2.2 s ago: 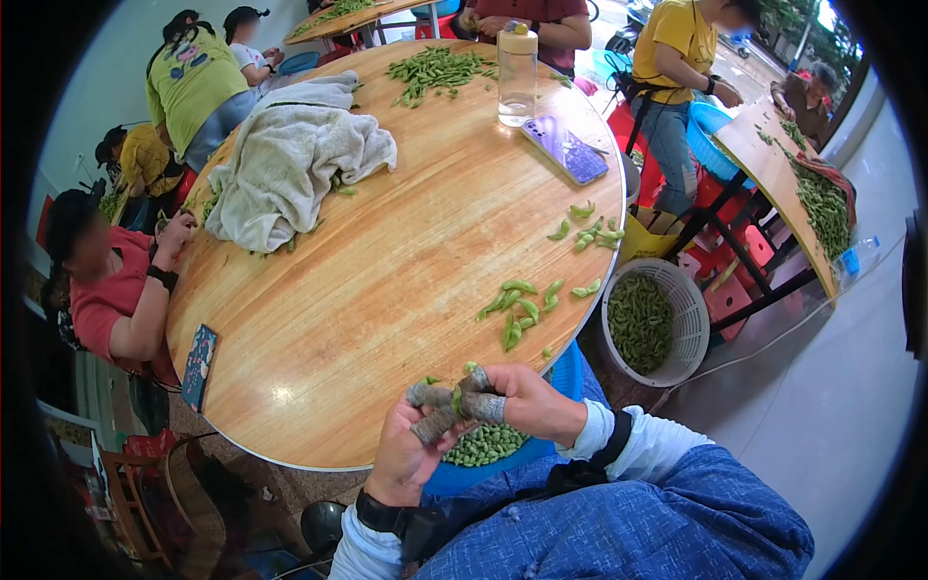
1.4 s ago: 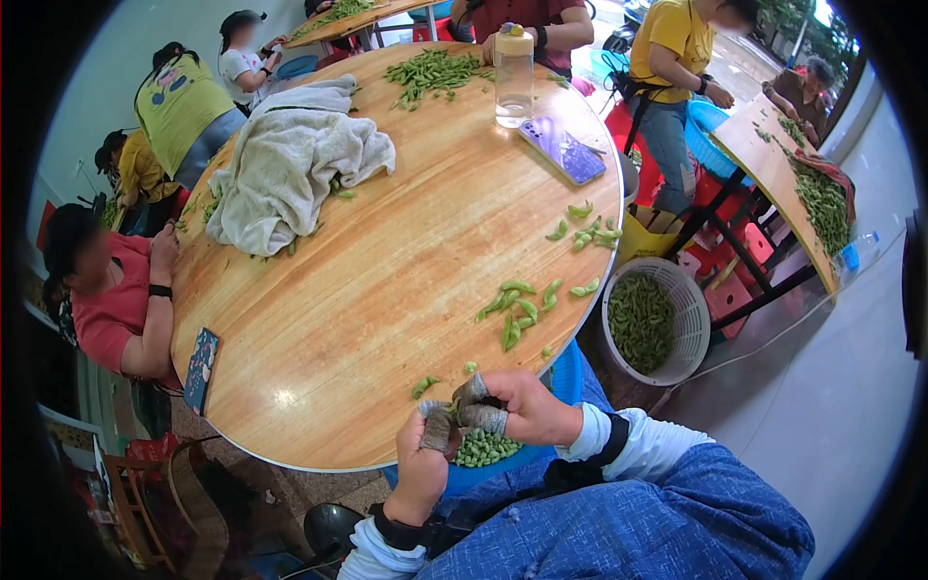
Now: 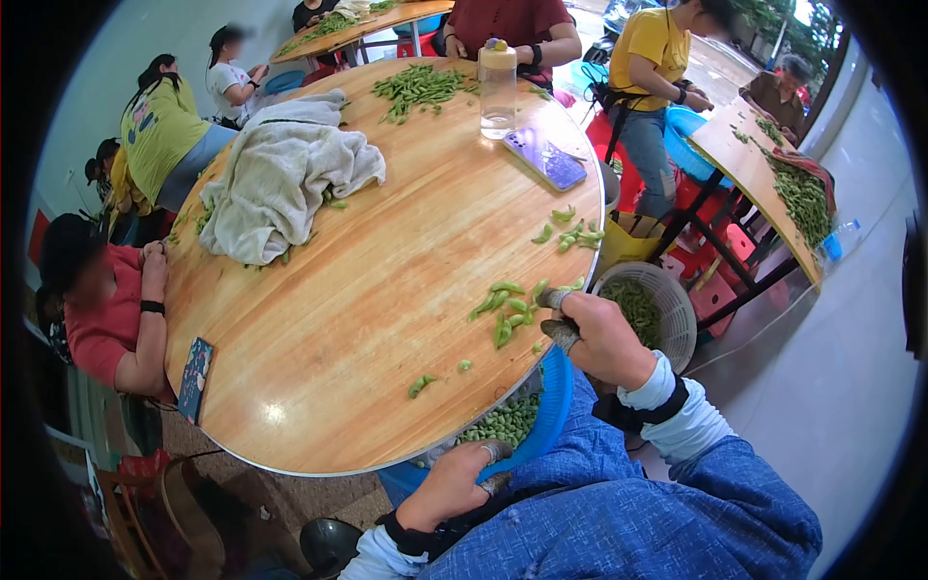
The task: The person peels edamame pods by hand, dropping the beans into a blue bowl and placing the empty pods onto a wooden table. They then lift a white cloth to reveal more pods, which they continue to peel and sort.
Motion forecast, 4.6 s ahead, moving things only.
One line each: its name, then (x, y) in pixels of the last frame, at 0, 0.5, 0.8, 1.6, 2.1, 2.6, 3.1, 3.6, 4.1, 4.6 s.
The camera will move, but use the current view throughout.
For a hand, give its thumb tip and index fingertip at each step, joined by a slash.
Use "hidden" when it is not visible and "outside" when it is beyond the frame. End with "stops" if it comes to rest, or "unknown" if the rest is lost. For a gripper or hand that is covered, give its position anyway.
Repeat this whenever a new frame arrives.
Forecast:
white cloth: (283, 180) (283, 180) (283, 180) (283, 180) (283, 180) (283, 180) (274, 183) (273, 187) (254, 191) (269, 205)
blue bowl of shelled beans: (486, 428) (490, 432) (483, 430) (492, 425) (473, 369) stops
heap of full edamame pods: hidden hidden hidden hidden hidden hidden hidden hidden (315, 166) (343, 185)
left hand: (497, 467)/(507, 451) (476, 374)/(482, 362) (501, 479)/(518, 460) (490, 471)/(501, 450) (400, 325)/(382, 273) (323, 270)/(342, 267) (306, 262)/(326, 257) (311, 260)/(331, 252) (314, 260)/(330, 251) (319, 262)/(330, 253)
right hand: (553, 326)/(562, 319) (541, 312)/(548, 300) (469, 367)/(460, 352) (617, 221)/(614, 220) (401, 275)/(386, 270) (308, 251)/(316, 263) (365, 175)/(373, 150) (353, 138)/(362, 147) (268, 114)/(269, 112) (322, 157)/(329, 151)

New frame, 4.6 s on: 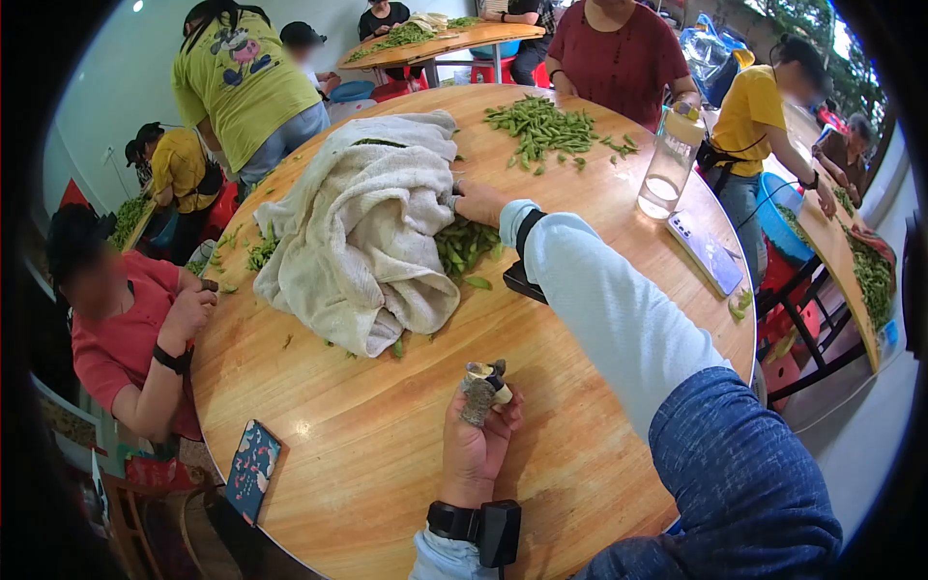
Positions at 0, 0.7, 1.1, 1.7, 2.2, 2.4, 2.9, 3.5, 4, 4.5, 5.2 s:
white cloth: (360, 254) (365, 288) (361, 288) (390, 253) (416, 261) stops
heap of full edamame pods: (467, 244) (545, 378) (523, 370) (523, 370) (537, 398) (554, 431) (573, 454) (586, 481) (579, 472) stops
small taped thumb blade: (493, 386) (436, 376) (437, 375) (435, 379) (455, 371) (465, 384) (486, 439) (531, 475) (613, 554) hidden hidden
left hand: (481, 386)/(495, 372) (444, 380)/(443, 372) (447, 381)/(446, 370) (446, 384)/(431, 375) (467, 383)/(456, 369) (471, 391)/(471, 386) (495, 452)/(489, 434) (542, 485)/(528, 463) (622, 560)/(582, 535) unknown
right hand: (442, 202)/(446, 193) (494, 350)/(495, 341) (450, 282)/(453, 269) (496, 237)/(506, 221) (505, 368)/(486, 345) (530, 411)/(503, 386) (519, 286)/(521, 257) (594, 465)/(568, 447) (637, 568)/(606, 549) (699, 488)/(694, 467) (693, 433)/(694, 412)

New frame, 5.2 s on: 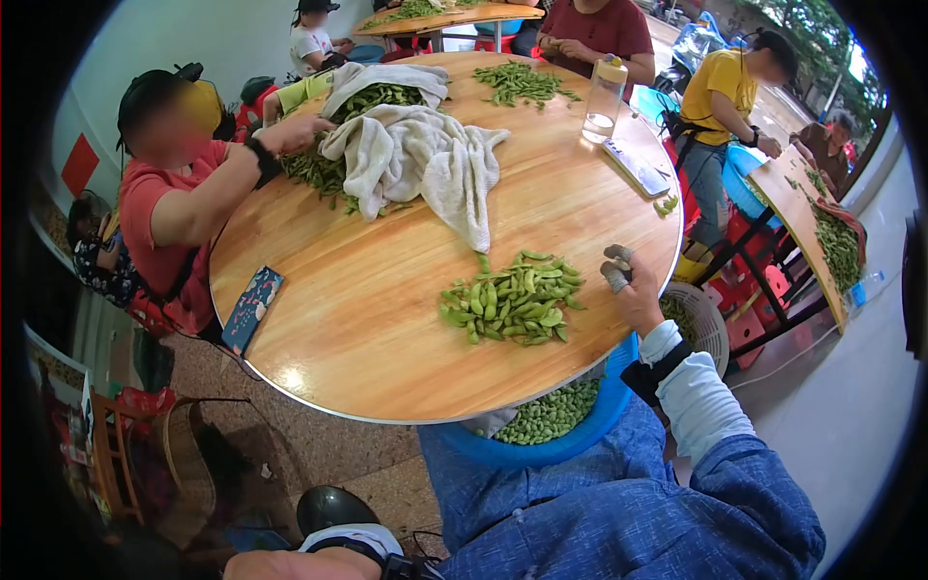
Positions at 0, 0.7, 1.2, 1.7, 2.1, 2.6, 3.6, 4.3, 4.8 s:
right hand: (607, 269)/(607, 253) (614, 259)/(607, 252) (611, 267)/(612, 254) (616, 263)/(610, 246) (626, 294)/(614, 292) (633, 387)/(627, 381) (647, 398)/(642, 392) (538, 401)/(529, 396) (681, 346)/(680, 338)

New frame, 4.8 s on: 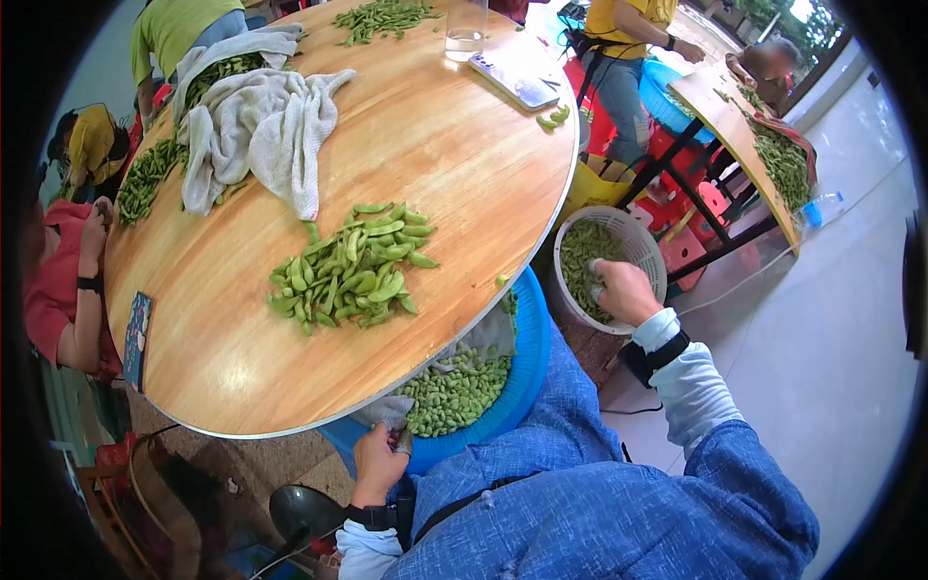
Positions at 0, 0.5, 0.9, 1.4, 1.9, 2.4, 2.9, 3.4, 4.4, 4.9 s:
green edamame pod: hidden hidden hidden hidden (417, 431) (411, 431) (418, 433) (404, 442) (420, 393) (418, 389)
left hand: (409, 436)/(397, 431) (409, 438)/(399, 429) (409, 435)/(399, 429) (400, 436)/(396, 426) (419, 443)/(405, 421) (417, 440)/(404, 420) (419, 444)/(408, 424) (404, 453)/(391, 435) (425, 411)/(422, 386) (431, 412)/(414, 393)
right hand: (595, 289)/(594, 279) (480, 280)/(477, 269) (499, 303)/(498, 291) (548, 288)/(534, 265) (554, 286)/(550, 278) (540, 302)/(523, 285) (523, 302)/(520, 300) (500, 270)/(486, 250) (432, 386)/(408, 343) (443, 390)/(427, 382)

